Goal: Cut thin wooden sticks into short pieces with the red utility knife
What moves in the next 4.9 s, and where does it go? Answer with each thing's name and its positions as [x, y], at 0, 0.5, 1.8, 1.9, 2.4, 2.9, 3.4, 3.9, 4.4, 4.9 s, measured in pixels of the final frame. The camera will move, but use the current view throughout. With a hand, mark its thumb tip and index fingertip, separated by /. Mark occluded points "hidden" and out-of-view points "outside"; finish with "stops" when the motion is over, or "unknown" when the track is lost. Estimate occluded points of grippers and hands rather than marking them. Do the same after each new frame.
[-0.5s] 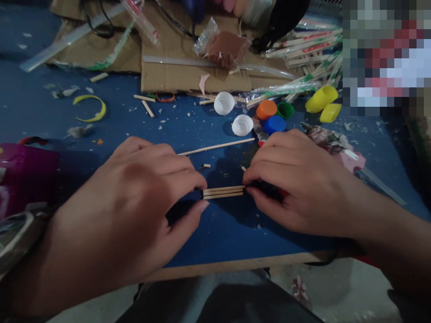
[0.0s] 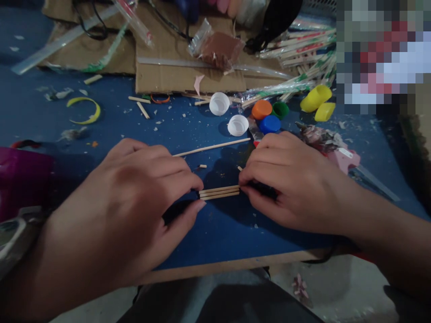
short wooden stick: [220, 188] [220, 189] [220, 189] [220, 189] [220, 189] [220, 188] [223, 183] [228, 183] [224, 205] [225, 194]
left hand: [199, 198]/[200, 198] [194, 191]/[199, 197] [195, 190]/[198, 197] [196, 190]/[199, 197] [197, 190]/[200, 196] [196, 190]/[201, 198] [201, 194]/[202, 195] [204, 192]/[203, 202] [221, 217]/[204, 215] [205, 194]/[206, 210]
right hand: [245, 182]/[247, 194] [247, 182]/[244, 189] [249, 184]/[244, 191] [248, 184]/[244, 191] [247, 184]/[246, 193] [245, 183]/[246, 191] [251, 173]/[251, 186] [252, 169]/[257, 183] [246, 195]/[253, 200] [244, 194]/[245, 199]

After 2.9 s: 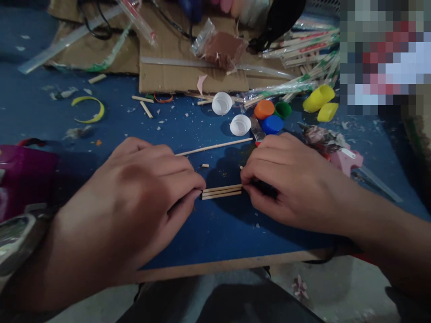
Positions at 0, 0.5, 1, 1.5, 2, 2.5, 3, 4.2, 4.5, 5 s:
red utility knife: [258, 139] [258, 139] [258, 139] [258, 139] [258, 139] [258, 139] [257, 149] [251, 199] [251, 202] [248, 207]
short wooden stick: [222, 188] [225, 182] [230, 182] [227, 204] [228, 193] [216, 186] [177, 157] [182, 169] [188, 169] [184, 174]
left hand: [199, 189]/[203, 197] [203, 193]/[204, 194] [206, 191]/[205, 201] [224, 216]/[206, 214] [207, 193]/[209, 209] [198, 188]/[210, 193] [182, 159]/[185, 194] [176, 165]/[193, 192] [178, 171]/[195, 189] [196, 191]/[194, 209]
right hand: [247, 182]/[248, 191] [253, 173]/[253, 185] [255, 168]/[260, 183] [248, 194]/[256, 200] [247, 193]/[248, 198] [240, 192]/[241, 190] [247, 162]/[242, 154] [255, 204]/[230, 190] [252, 204]/[228, 190] [251, 211]/[225, 196]

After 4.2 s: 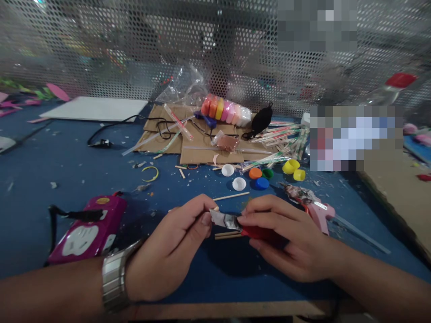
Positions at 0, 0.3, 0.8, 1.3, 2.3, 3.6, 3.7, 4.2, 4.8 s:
red utility knife: [248, 229] [248, 231] [246, 233] [244, 236] [245, 233] [244, 241] [244, 239] [244, 232] [244, 235]
short wooden stick: [213, 212] [216, 212] [214, 215] [214, 218] [211, 215] [212, 224] [211, 222] [210, 214] [212, 216]
left hand: [214, 210]/[216, 227] [214, 213]/[217, 226] [221, 224]/[217, 238] [226, 233]/[214, 246] [220, 226]/[208, 245] [223, 239]/[203, 260] [222, 236]/[203, 259] [220, 225]/[210, 245] [214, 224]/[208, 251]
right hand: [255, 238]/[237, 224] [253, 238]/[237, 225] [252, 243]/[235, 227] [249, 251]/[235, 232] [250, 248]/[237, 228] [252, 253]/[235, 241] [252, 251]/[235, 239] [249, 244]/[236, 231] [250, 249]/[236, 235]

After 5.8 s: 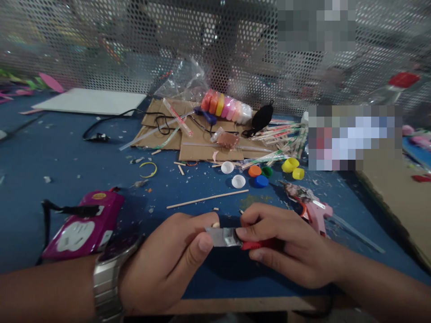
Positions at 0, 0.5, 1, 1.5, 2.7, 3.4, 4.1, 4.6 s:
left hand: [221, 236]/[204, 259] [223, 249]/[199, 267] [223, 244]/[200, 265] [223, 251]/[202, 269] [225, 236]/[207, 262] [222, 233]/[199, 261] [225, 233]/[203, 259] [222, 240]/[204, 262]

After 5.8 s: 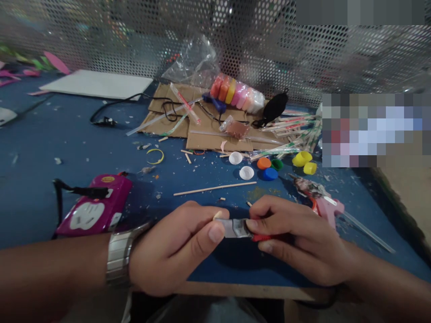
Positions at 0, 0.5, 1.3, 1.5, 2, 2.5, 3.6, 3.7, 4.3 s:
red utility knife: [255, 234] [255, 236] [260, 206] [266, 202] [265, 197] [266, 202] [269, 197] [267, 195] [260, 208]
short wooden stick: [217, 216] [222, 218] [214, 204] [218, 203] [221, 204] [220, 200] [219, 186] [224, 189] [225, 193]
left hand: [241, 229]/[206, 250] [240, 229]/[207, 253] [250, 226]/[206, 235] [234, 205]/[217, 233] [239, 206]/[237, 231] [235, 203]/[241, 221] [218, 188]/[222, 196] [222, 190]/[224, 198] [224, 197]/[234, 192]
right hand: [261, 245]/[246, 236] [261, 246]/[245, 240] [260, 220]/[251, 200] [261, 213]/[254, 189] [263, 212]/[255, 189] [261, 215]/[254, 190] [265, 207]/[258, 182] [266, 207]/[257, 182] [255, 223]/[241, 197]

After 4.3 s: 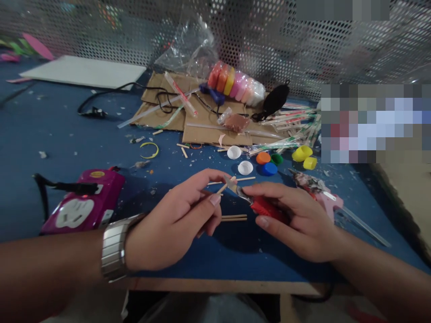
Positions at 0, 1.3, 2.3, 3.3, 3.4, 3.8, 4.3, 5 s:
red utility knife: [259, 204] [256, 210] [257, 214] [256, 217] [255, 217] [256, 221] [255, 225] [255, 219]
short wooden stick: [222, 188] [221, 194] [219, 191] [219, 195] [219, 195] [221, 199] [224, 205] [216, 196]
left hand: [221, 193]/[231, 187] [221, 198]/[227, 201] [223, 195]/[222, 209] [230, 200]/[212, 230] [232, 204]/[214, 232] [230, 205]/[215, 234] [237, 211]/[216, 242] [223, 203]/[208, 232]
right hand: [253, 219]/[239, 192] [252, 226]/[237, 202] [254, 233]/[238, 205] [255, 236]/[237, 207] [254, 237]/[236, 208] [255, 239]/[237, 212] [254, 243]/[234, 216] [256, 237]/[236, 210]

